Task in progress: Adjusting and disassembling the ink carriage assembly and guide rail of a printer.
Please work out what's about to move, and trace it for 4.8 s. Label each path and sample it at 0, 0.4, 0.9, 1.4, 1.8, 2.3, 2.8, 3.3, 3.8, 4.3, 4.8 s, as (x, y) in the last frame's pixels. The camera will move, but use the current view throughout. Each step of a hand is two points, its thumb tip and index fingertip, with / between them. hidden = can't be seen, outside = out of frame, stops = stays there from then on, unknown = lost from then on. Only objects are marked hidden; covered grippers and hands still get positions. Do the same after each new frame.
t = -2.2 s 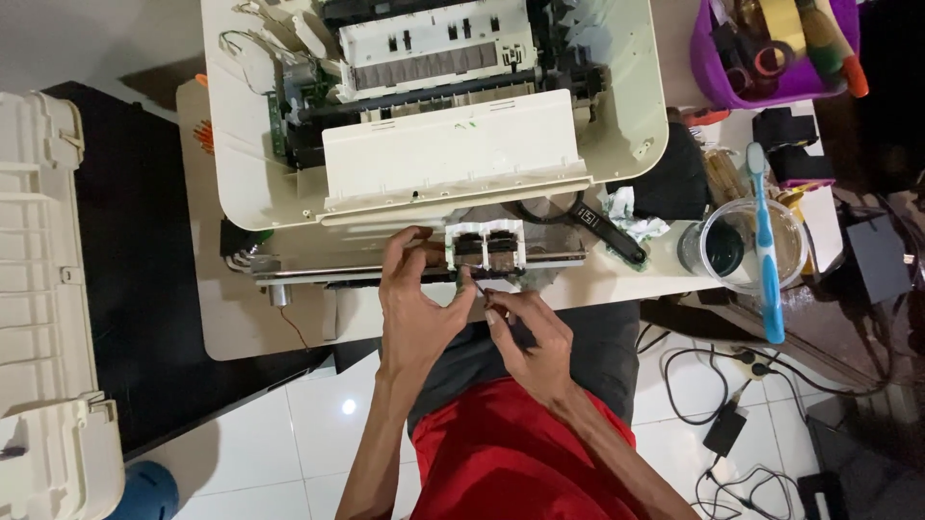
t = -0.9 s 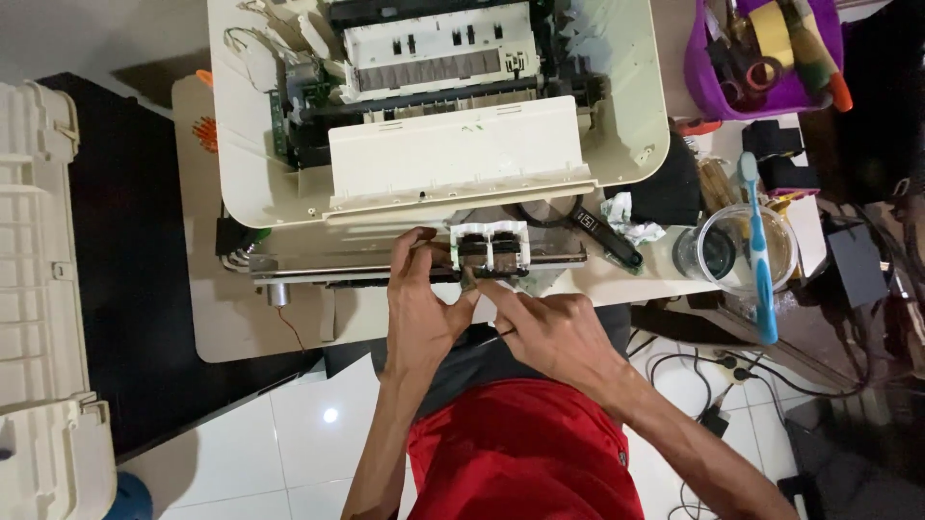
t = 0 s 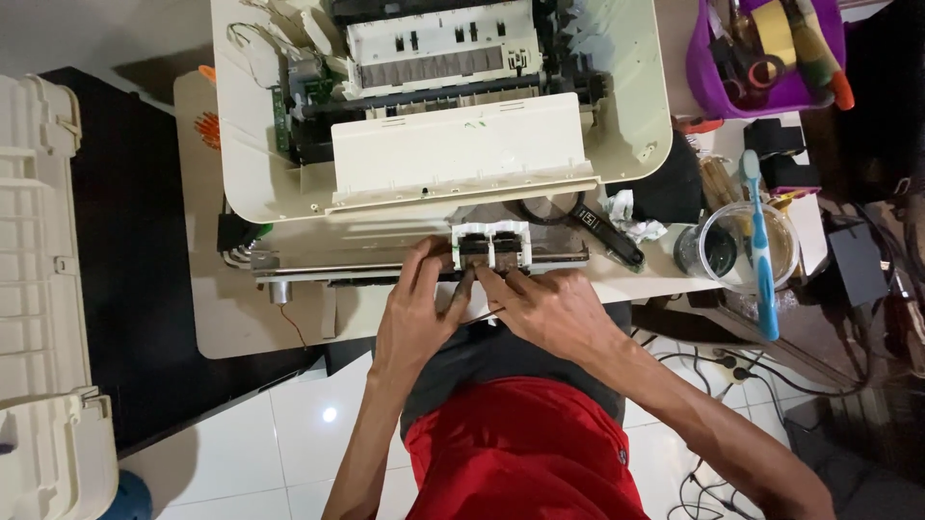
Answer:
thin precision screwdriver: (494, 313) (491, 312) (491, 315) (490, 317) (487, 312) (486, 311) (498, 302) (515, 312) (522, 310) stops
left hand: (466, 282)/(453, 265) (473, 293)/(457, 265) (463, 290)/(455, 268) (452, 293)/(454, 272) (449, 290)/(453, 270) (445, 287)/(454, 269) (455, 283)/(456, 263) (455, 284)/(458, 263) (460, 283)/(458, 266) stops
right hand: (489, 286)/(495, 287) (492, 287)/(493, 286) (499, 285)/(495, 293) (497, 292)/(479, 283) (495, 286)/(475, 279) (481, 300)/(471, 286) (511, 319)/(487, 309) (499, 310)/(491, 285) (497, 304)/(499, 291) stops

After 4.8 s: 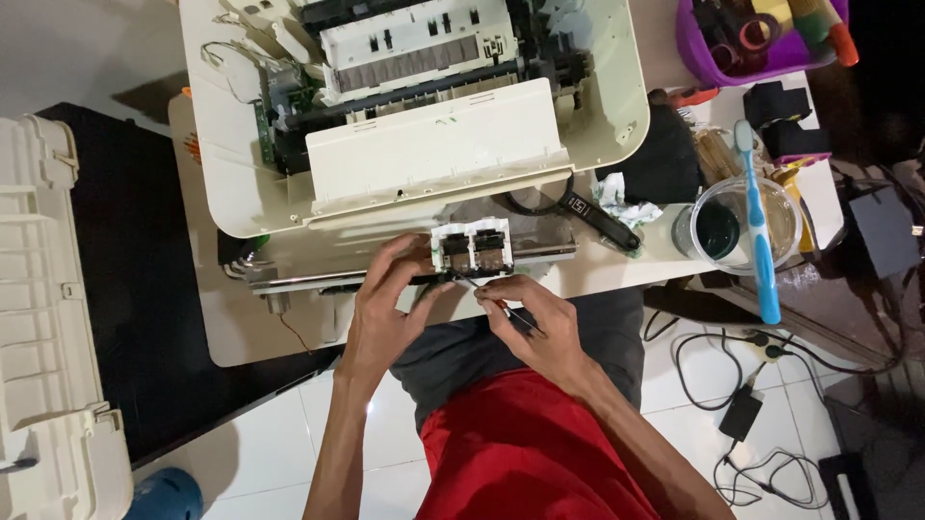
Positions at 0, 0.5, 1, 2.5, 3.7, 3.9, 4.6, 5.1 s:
right hand: (482, 303)/(479, 289) (485, 303)/(482, 292) (485, 295)/(483, 285) (487, 293)/(484, 285) (490, 298)/(484, 289) (488, 297)/(484, 287) (484, 289)/(478, 290) (492, 284)/(482, 292)

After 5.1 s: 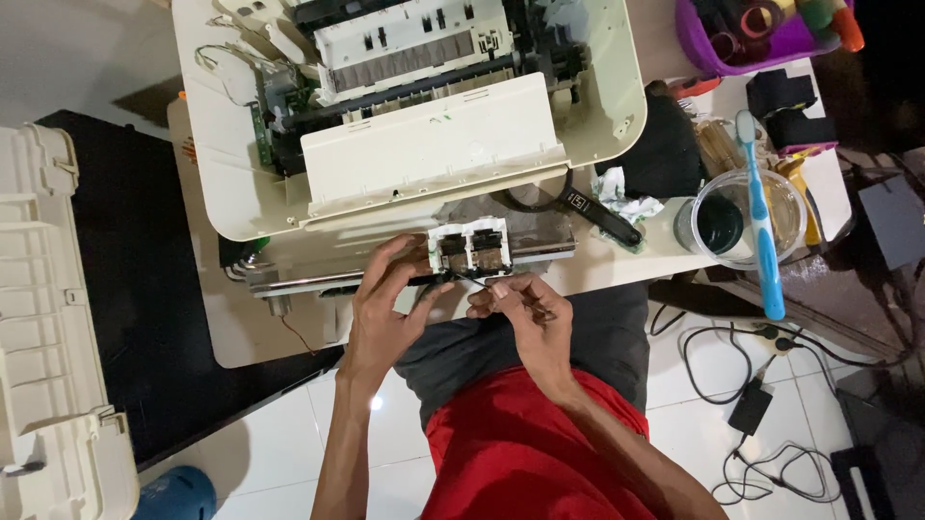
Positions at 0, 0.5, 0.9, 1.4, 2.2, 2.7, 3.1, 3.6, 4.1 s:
thin precision screwdriver: (509, 296) (508, 294) (510, 293) (509, 295) (478, 299) (483, 299) (492, 291) (502, 301) (503, 300)
right hand: (489, 284)/(480, 291) (490, 283)/(483, 288) (483, 276)/(478, 287) (480, 287)/(477, 288) (474, 306)/(472, 297) (458, 291)/(463, 289) (464, 281)/(463, 276) (476, 298)/(468, 284) (480, 296)/(472, 287)

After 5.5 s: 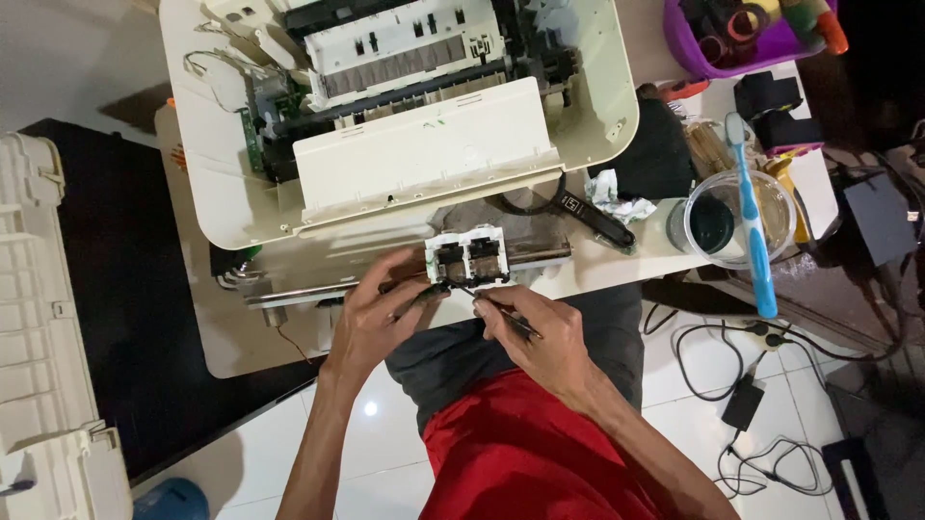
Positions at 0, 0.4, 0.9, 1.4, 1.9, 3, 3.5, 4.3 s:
left hand: (422, 294)/(435, 283) (423, 285)/(436, 273) (429, 285)/(435, 274) (431, 285)/(436, 273) (438, 285)/(436, 275) (426, 288)/(438, 277) stops

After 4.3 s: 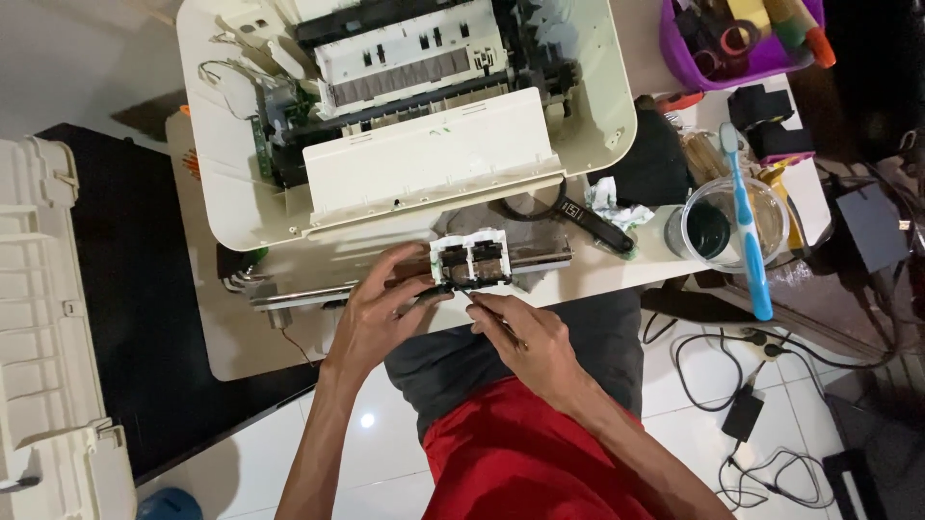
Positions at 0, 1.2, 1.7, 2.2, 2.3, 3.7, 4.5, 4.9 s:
thin precision screwdriver: (493, 315) hidden hidden hidden (521, 366) (478, 339) stops

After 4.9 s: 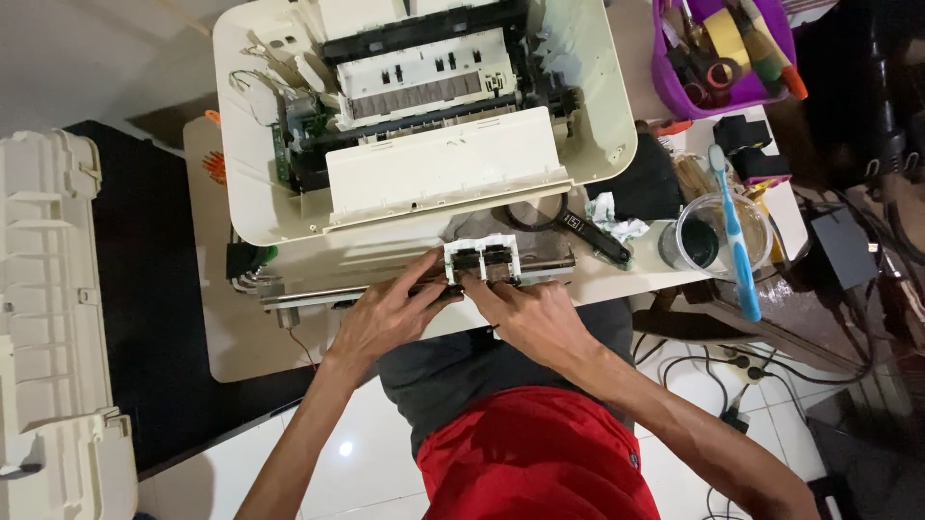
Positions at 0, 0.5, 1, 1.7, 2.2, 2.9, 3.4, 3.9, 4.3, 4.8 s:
ink carriage and metal guide rail assembly: (462, 267) (462, 267) (464, 266) (463, 274) (463, 274) (465, 274) (466, 277) (462, 276) (459, 299) (440, 299)
thin precision screwdriver: (493, 329) (490, 332) hidden hidden hidden (544, 333) hidden hidden hidden hidden
left hand: (440, 295)/(450, 283) (443, 297)/(449, 283) (440, 299)/(448, 283) (442, 297)/(449, 287) (444, 292)/(453, 288) (451, 295)/(453, 285) (451, 299)/(443, 291) (459, 303)/(447, 289) (473, 334)/(415, 322) (460, 325)/(428, 306)
right hand: (499, 286)/(467, 279) (495, 287)/(464, 274) (505, 300)/(464, 273) (495, 297)/(469, 289) (500, 298)/(466, 286) (492, 320)/(480, 314) (581, 270)/(571, 272) (537, 281)/(536, 254) (536, 295)/(540, 256) (524, 323)/(532, 291)

